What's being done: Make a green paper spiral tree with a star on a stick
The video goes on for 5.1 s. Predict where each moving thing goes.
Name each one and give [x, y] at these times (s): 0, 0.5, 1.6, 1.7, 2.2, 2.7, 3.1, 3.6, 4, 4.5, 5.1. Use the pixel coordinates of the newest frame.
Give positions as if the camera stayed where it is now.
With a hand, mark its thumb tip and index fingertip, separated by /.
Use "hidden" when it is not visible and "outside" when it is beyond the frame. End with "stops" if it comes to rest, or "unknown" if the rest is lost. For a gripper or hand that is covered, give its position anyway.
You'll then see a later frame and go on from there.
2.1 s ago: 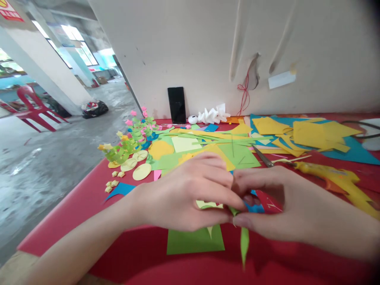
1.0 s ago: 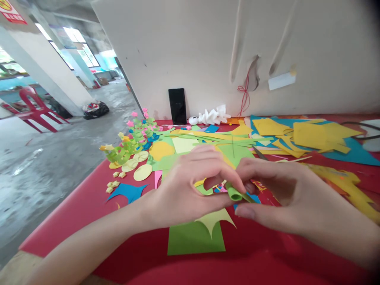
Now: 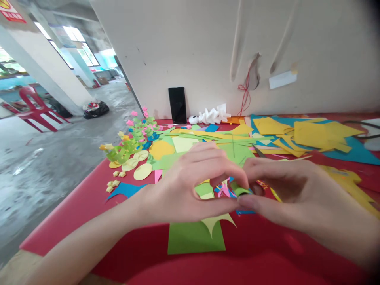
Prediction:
green paper spiral strip: [240, 190] [254, 188] [235, 207] [236, 204] [242, 188] [235, 203] [231, 184] [239, 191] [235, 185] [238, 195] [238, 184]
left hand: [250, 207]/[247, 191] [241, 196]/[258, 183] [232, 206]/[248, 208] [232, 200]/[248, 204] [234, 189]/[247, 177] [229, 199]/[250, 203] [232, 188]/[234, 184] [235, 195]/[247, 193] [239, 184]/[241, 182] [242, 204]/[247, 196] [236, 184]/[242, 178]
right hand: [236, 205]/[238, 199] [245, 196]/[247, 195] [233, 210]/[236, 208] [234, 205]/[236, 204] [232, 198]/[235, 195] [233, 206]/[244, 211] [227, 188]/[225, 189] [232, 199]/[235, 198] [228, 204]/[227, 193] [231, 204]/[235, 203] [240, 195]/[233, 178]

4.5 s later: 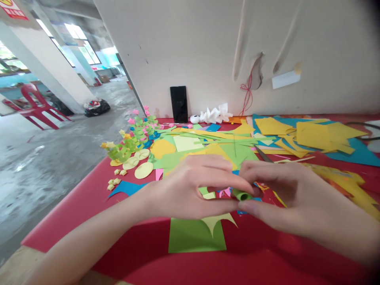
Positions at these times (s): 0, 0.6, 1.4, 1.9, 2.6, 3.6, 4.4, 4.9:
green paper spiral strip: [241, 195] [241, 184] [240, 176] [252, 166] [233, 162] [241, 156] [273, 139] [264, 169]
left hand: [245, 204]/[250, 196] [239, 183]/[246, 178] [242, 185]/[247, 165] [243, 175]/[245, 178] [226, 148]/[227, 153] [211, 136]/[212, 143] [182, 122]/[179, 125] [195, 127]/[201, 124]
right hand: [234, 204]/[237, 203] [242, 195]/[236, 178] [243, 184]/[239, 176] [257, 172]/[252, 158] [245, 174]/[240, 157] [251, 177]/[265, 173] unknown

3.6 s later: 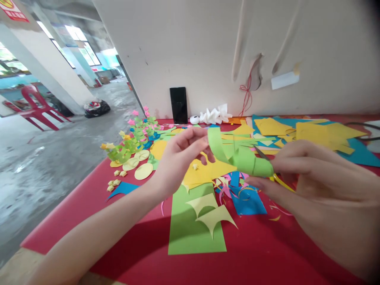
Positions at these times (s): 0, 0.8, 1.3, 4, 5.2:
green paper spiral strip: [240, 157] [272, 140] [263, 170] [305, 132] [237, 185]
left hand: [211, 137]/[212, 144] [182, 123]/[178, 126] [194, 128]/[201, 125] [205, 149]/[204, 128] [245, 177]/[243, 166]

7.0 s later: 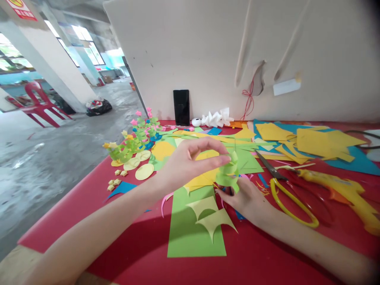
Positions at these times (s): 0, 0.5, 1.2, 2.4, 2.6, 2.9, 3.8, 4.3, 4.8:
green paper spiral strip: [228, 173] [228, 172] [229, 178] [241, 189] [239, 189] [240, 186] [235, 185] [228, 204] [213, 213]
yellow stick with paper star: hidden [229, 140] [232, 136] [251, 155] [251, 155] [253, 155] [257, 153] [238, 168] [214, 185]
left hand: [230, 158]/[227, 159] [231, 159]/[228, 161] [235, 163]/[234, 165] [250, 187]/[245, 188] [249, 184]/[245, 185] [246, 179]/[241, 181] [242, 174]/[241, 175] [239, 195]/[237, 195] [222, 203]/[219, 204]
right hand: [215, 187]/[218, 187] [237, 155]/[237, 163] [233, 168]/[228, 165] [241, 165]/[244, 170] [242, 165]/[246, 170] [246, 162]/[244, 163] [246, 161]/[245, 164] [233, 175]/[231, 178] [216, 192]/[216, 191]

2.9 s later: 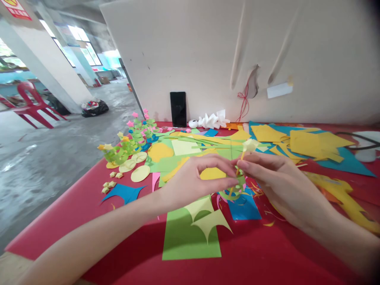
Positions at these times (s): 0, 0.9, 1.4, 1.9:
green paper spiral strip: [233, 187] [229, 186] [221, 205] [208, 214]
yellow stick with paper star: [243, 157] [248, 155] [233, 169] [215, 186]
left hand: [238, 180]/[235, 182] [235, 175]/[234, 176] [232, 196]/[230, 196] [216, 205]/[214, 205]
right hand: [238, 164]/[237, 164] [239, 162]/[238, 165] [226, 176]/[224, 179] [210, 193]/[211, 192]

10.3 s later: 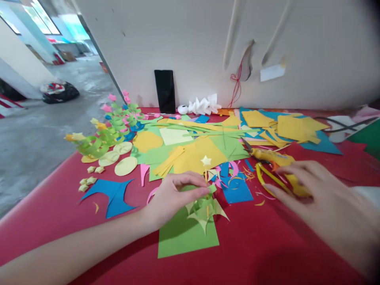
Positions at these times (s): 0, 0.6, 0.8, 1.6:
green paper spiral strip: [205, 204] [225, 207] [229, 201] [224, 193]
yellow stick with paper star: [207, 179] [230, 174] [236, 176] [234, 187]
left hand: [212, 191]/[209, 194] [237, 197]/[237, 197] [238, 197]/[239, 197] [231, 185]/[226, 186]
right hand: [268, 193]/[272, 182] [227, 209]/[230, 223] [233, 213]/[236, 228] [233, 223]/[234, 230]

